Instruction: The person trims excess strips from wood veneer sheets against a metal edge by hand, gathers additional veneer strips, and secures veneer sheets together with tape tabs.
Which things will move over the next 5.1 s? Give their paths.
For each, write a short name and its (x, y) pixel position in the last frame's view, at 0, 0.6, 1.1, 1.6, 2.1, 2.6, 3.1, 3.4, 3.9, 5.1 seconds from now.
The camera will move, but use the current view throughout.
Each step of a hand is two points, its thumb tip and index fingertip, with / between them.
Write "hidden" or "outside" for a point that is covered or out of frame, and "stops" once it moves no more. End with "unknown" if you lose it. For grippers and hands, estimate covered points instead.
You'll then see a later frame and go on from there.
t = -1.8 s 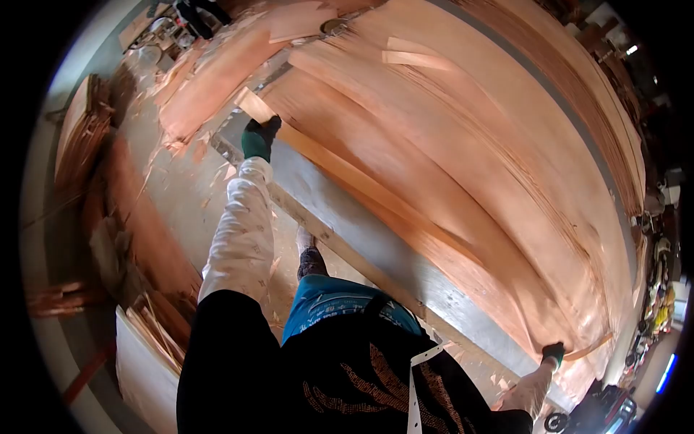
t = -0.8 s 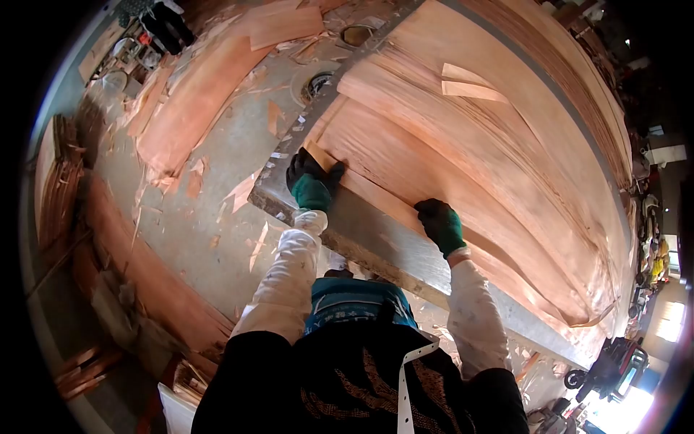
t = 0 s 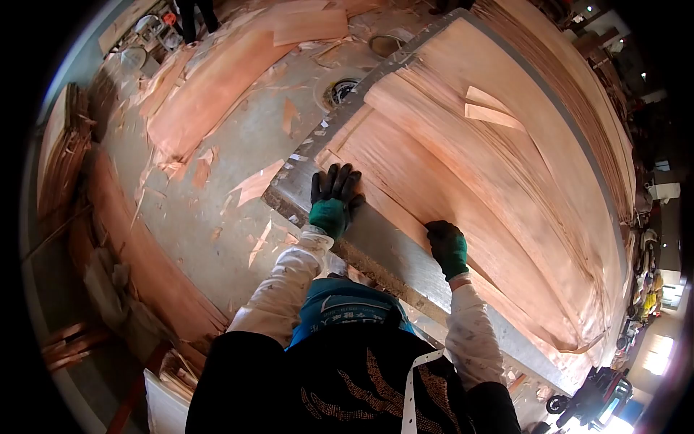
long narrow veneer strip: (477, 284) (480, 280) (458, 255) (463, 253) (461, 245) (476, 239) (486, 238) stops
white perforated tape strip: (410, 385) (410, 385) (410, 385) (363, 393) (327, 248) (335, 234) (331, 230) (320, 239) (327, 238) (300, 255)
left hand: (359, 198)/(358, 174) (359, 195)/(357, 172) (329, 195)/(331, 173) (296, 285)/(328, 275) (304, 175)/(307, 173) (340, 147)/(340, 147) (331, 149)/(332, 149) (321, 166)/(323, 164) (328, 170)/(330, 167) (302, 175)/(300, 173)
right hand: (431, 232)/(428, 227) (414, 210)/(411, 195) (362, 181)/(359, 162) (361, 179)/(360, 168) (362, 178)/(362, 167) (363, 179)/(361, 164) (360, 173)/(356, 147) (361, 173)/(351, 151) (355, 170)/(347, 151) (334, 173)/(336, 162)

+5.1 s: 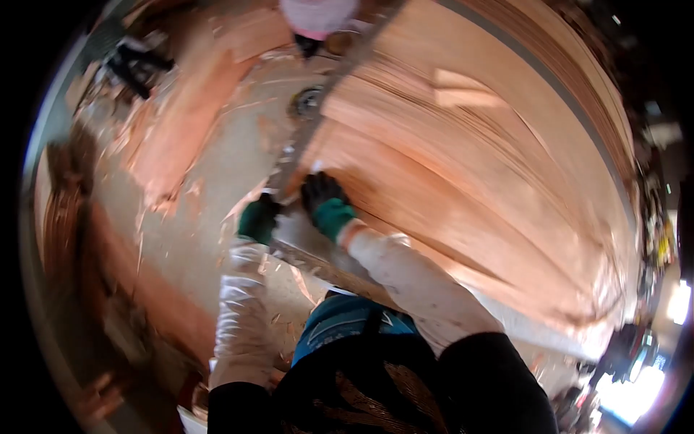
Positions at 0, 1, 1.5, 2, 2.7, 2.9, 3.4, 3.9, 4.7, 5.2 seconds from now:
long narrow veneer strip: (461, 273) (533, 308) (533, 310) (467, 267) (467, 267) (515, 297) (522, 306) (515, 303) (520, 301) (520, 301)
white perforated tape strip: (298, 277) (365, 310) (408, 273) (397, 287) (357, 305) (422, 335) (482, 325) (503, 317) (512, 299) (486, 328)
left hand: (276, 209)/(274, 207) (370, 299)/(372, 290) (441, 268)/(440, 252) (429, 265)/(424, 244) (363, 309)/(355, 307) (443, 339)/(433, 336) (500, 345)/(499, 335) (522, 339)/(522, 330) (530, 316)/(528, 304) (514, 312)/(510, 312)
right hand: (309, 199)/(308, 186) (468, 268)/(467, 261) (466, 266)/(465, 259) (451, 269)/(449, 254) (527, 299)/(529, 288) (563, 317)/(567, 308) (558, 333)/(560, 325) (554, 321)/(553, 319) (567, 326)/(569, 317) (520, 309)/(525, 298)

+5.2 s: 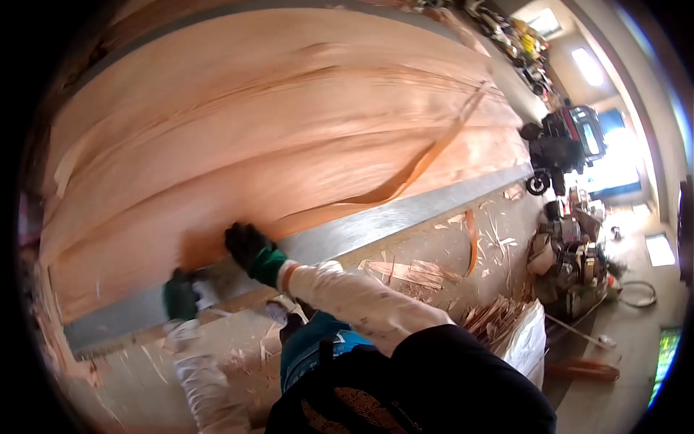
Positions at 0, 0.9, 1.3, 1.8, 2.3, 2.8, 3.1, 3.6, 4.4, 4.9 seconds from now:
long narrow veneer strip: (284, 226) (349, 179) (363, 202) (371, 201) (371, 200) (371, 200) (371, 200) (454, 167) (473, 167) (491, 166)
white perforated tape strip: (211, 306) (366, 330) (369, 258) (402, 197) (401, 193) (386, 222) (365, 272) (468, 286) (488, 180) (483, 168)
left hand: (190, 276)/(191, 277) (323, 312)/(318, 311) (373, 264)/(367, 259) (404, 209)/(398, 199) (403, 197)/(390, 186) (380, 203)/(376, 209) (342, 269)/(342, 273) (449, 283)/(444, 283) (493, 190)/(487, 184) (486, 171)/(478, 167)
right hand: (235, 252)/(227, 236) (461, 156)/(455, 146) (450, 194)/(449, 175) (451, 194)/(449, 175) (455, 197)/(449, 180) (398, 203)/(392, 189) (459, 150)/(452, 142) (488, 119)/(485, 117) (497, 159)/(497, 161) (504, 157)/(503, 157)

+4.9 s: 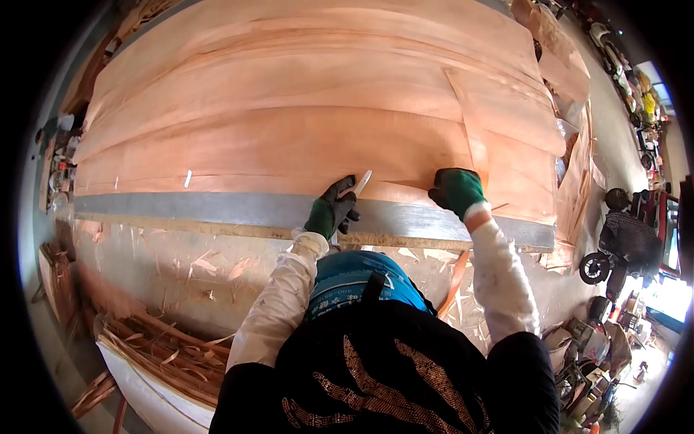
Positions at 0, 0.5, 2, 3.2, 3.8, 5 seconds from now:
long narrow veneer strip: (168, 182) (169, 178) (484, 205) (157, 177) stops
white perforated tape strip: (359, 187) (347, 212) (456, 252) (543, 215) (533, 221) (172, 225)
left hand: (352, 194)/(352, 182) (339, 208)/(340, 196) (456, 264)/(452, 260) (544, 216)/(539, 208) (524, 217)/(523, 211) (171, 228)/(178, 232)
right hand: (434, 183)/(440, 184) (363, 205)/(362, 186) (559, 224)/(555, 220) (567, 222)/(567, 212) (535, 224)/(539, 211) (497, 217)/(493, 204)

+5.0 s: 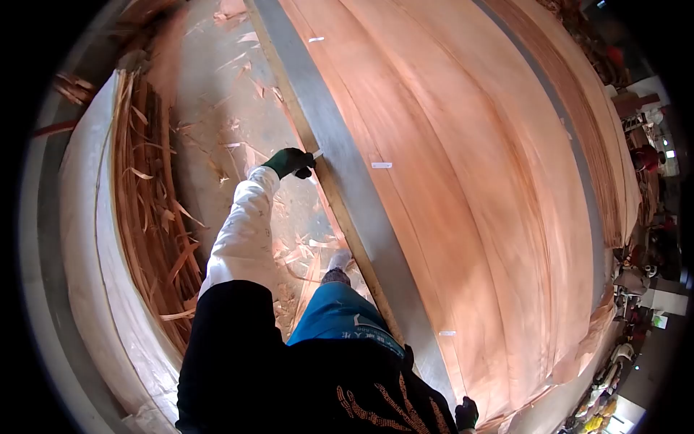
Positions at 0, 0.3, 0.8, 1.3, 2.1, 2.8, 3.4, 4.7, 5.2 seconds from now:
long narrow veneer strip with a bent end: (499, 98) (499, 98) (499, 98) (499, 98) (499, 98) (499, 98) (499, 98) (558, 173) (573, 211)
left hand: (312, 156)/(311, 165) (314, 158)/(301, 172) (303, 157)/(283, 146) (310, 107)/(299, 96) (475, 169)/(486, 156) (487, 204)/(503, 190) (509, 223)/(521, 209) (562, 208)/(565, 200) (571, 223)/(571, 226)
right hand: (461, 408)/(465, 399) (490, 358)/(493, 347) (515, 265)/(534, 251) (513, 257)/(532, 248) (521, 301)/(530, 301) (508, 291)/(529, 289) (505, 306)/(517, 299) (470, 328)/(480, 320) (492, 321)/(498, 317)

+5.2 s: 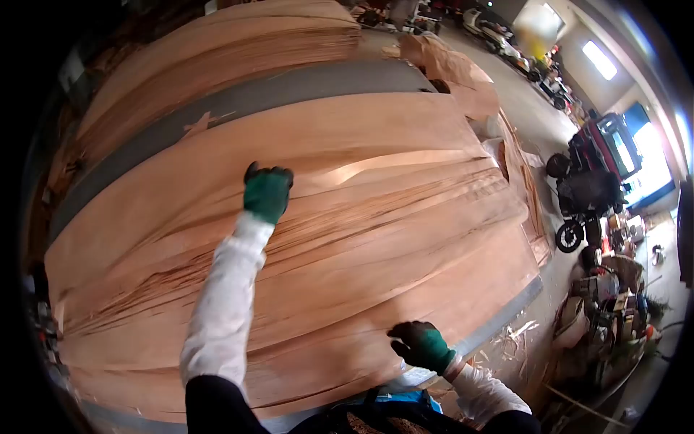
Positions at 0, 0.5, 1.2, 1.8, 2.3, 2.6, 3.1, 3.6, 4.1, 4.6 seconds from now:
long narrow veneer strip with a bent end: (266, 182) outside outside outside outside (413, 418) (417, 409) (364, 421) (334, 405) (309, 402)
left hand: (283, 187)/(288, 184) outside/(294, 424) outside/(362, 431) outside outside/(340, 433) (360, 418)/(349, 417) (354, 412)/(343, 411) (345, 412)/(334, 415) (332, 385)/(313, 389) (336, 384)/(320, 385)
right hand: (393, 343)/(391, 331) (357, 322)/(344, 321) (472, 347)/(451, 335) (508, 300)/(494, 290) (515, 298)/(518, 292) (525, 283)/(527, 279) (522, 282)/(534, 280) (520, 281)/(522, 280) (520, 282)/(520, 281) (475, 326)/(473, 318)

